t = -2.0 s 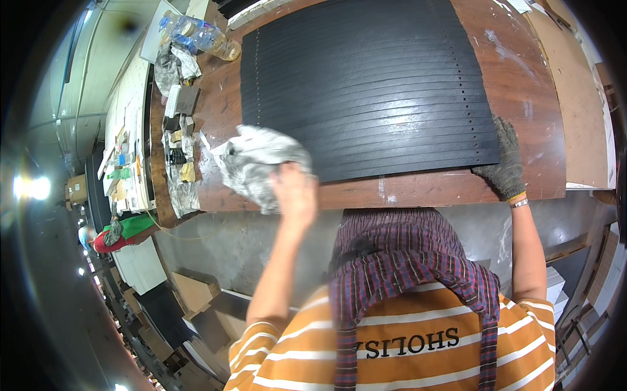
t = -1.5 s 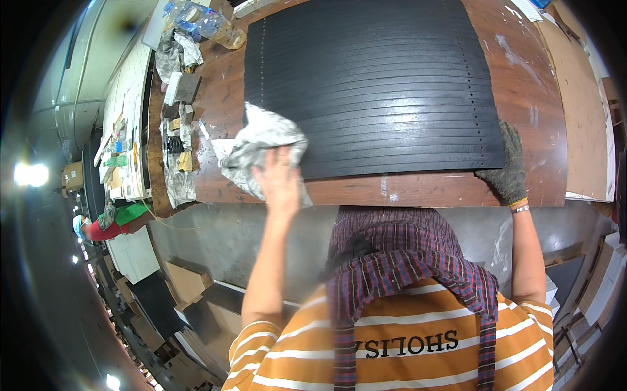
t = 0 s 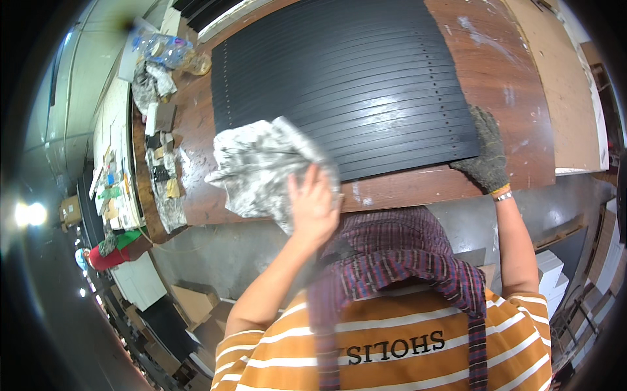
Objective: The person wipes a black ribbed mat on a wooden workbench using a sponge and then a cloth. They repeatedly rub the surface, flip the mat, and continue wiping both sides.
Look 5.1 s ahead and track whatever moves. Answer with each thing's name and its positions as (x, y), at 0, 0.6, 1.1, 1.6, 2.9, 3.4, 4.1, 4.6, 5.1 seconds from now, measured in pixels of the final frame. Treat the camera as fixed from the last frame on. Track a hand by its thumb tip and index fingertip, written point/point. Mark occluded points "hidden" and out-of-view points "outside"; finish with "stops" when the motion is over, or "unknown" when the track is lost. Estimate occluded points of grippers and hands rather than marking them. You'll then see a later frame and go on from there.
stained white cloth: (269, 168) (379, 114) (381, 102) (377, 77) (212, 177) (244, 110) (228, 96) (214, 90) (270, 60)
left hand: (338, 197)/(327, 178) (440, 177)/(446, 152) (448, 151)/(443, 124) (425, 88)/(422, 58) (207, 158)/(214, 153) (257, 103)/(247, 87) (278, 118)/(276, 94) (259, 94)/(242, 72) (341, 69)/(340, 48)
right hand: (452, 160)/(469, 111) (448, 153)/(467, 110) (443, 159)/(464, 108) (442, 164)/(464, 110) (441, 73)/(452, 45) (447, 70)/(455, 47) stops

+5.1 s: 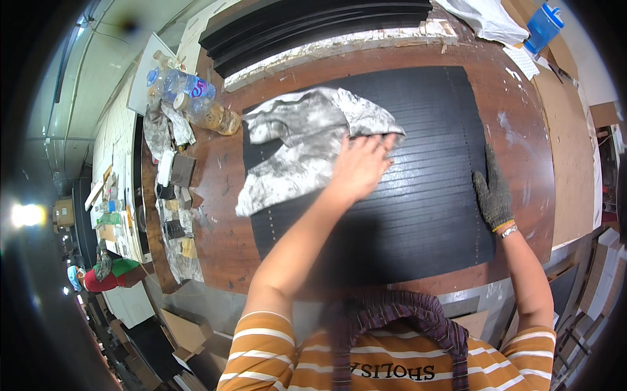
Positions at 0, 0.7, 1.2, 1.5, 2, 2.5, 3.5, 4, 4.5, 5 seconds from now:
stained white cloth: (309, 139) (372, 88) (392, 75) (308, 77) (235, 115) (243, 104) (236, 124) (235, 125) (235, 127) (237, 141)
left hand: (383, 163)/(383, 136) (457, 103)/(451, 78) (441, 112)/(438, 85) (323, 115)/(312, 91) (211, 145)/(226, 140) (227, 126)/(237, 127) (220, 160)/(233, 153) (226, 162)/(241, 159) (231, 164)/(244, 160) (226, 176)/(223, 167)
right hand: (476, 173)/(487, 149) (473, 178)/(485, 151) (469, 176)/(483, 150) (470, 177)/(484, 150) (461, 69)/(459, 59) (455, 80)/(455, 66) (454, 79)/(454, 64) (454, 77)/(456, 63) (462, 88)/(465, 71) (450, 113)/(457, 87)

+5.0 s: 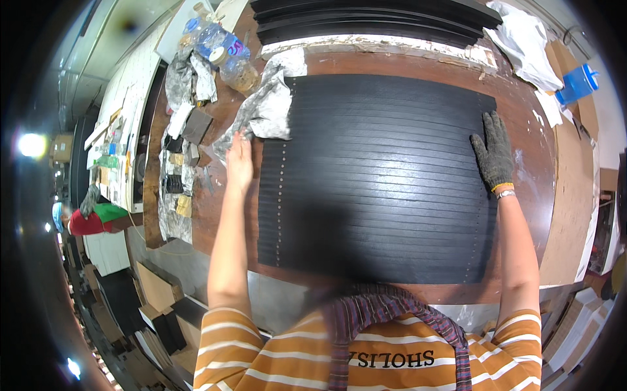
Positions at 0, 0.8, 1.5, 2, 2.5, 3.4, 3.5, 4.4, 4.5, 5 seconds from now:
stained white cloth: (265, 108) (204, 169) (355, 170) (362, 154) (340, 166) (317, 196) (298, 197) (195, 111) (201, 89) (211, 87)
left hand: (245, 139)/(243, 129) (165, 196)/(178, 185) (397, 205)/(407, 204) (380, 203)/(389, 202) (363, 210)/(369, 209) (360, 228)/(360, 217) (336, 225)/(335, 217) (185, 56)/(186, 54) (221, 43)/(219, 42) (231, 54)/(221, 43)
right hand: (475, 138)/(488, 116) (479, 166)/(491, 143) (470, 164)/(485, 141) (472, 165)/(489, 143) (472, 164)/(486, 141) (473, 159)/(487, 136) (473, 159)/(487, 137) (435, 227)/(456, 206) (433, 230)/(455, 211) (433, 235)/(454, 218)

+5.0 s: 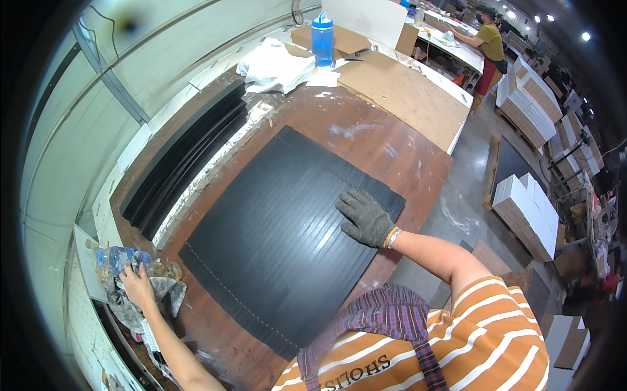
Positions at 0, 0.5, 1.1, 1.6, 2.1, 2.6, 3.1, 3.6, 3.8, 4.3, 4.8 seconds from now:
stained white cloth: (147, 298) (164, 311) (175, 319) (169, 316) (163, 319) (210, 298) (204, 283) (181, 273) (177, 281) (172, 270) (181, 264)
small plastic bottle with brownish liquid: (167, 271) (162, 289) (141, 313) (168, 299) (167, 303) (158, 296) stops
left hand: (138, 266)/(126, 263) (147, 327)/(146, 325) (154, 349)/(155, 342) (144, 297)/(133, 293) (139, 313)/(130, 311) (242, 306)/(236, 298) (236, 270)/(218, 257) (194, 241)/(185, 240) (181, 251)/(181, 254) (178, 235)/(178, 244) (167, 235)/(173, 236)
right hand: (345, 227)/(340, 204) (346, 222)/(340, 201) (345, 222)/(340, 201) (346, 222)/(340, 201) (349, 220)/(341, 200) (351, 219)/(342, 200) (353, 220)/(344, 200) (351, 225)/(342, 204) (344, 215)/(336, 197) (264, 140)/(265, 131) (269, 139)/(273, 135)

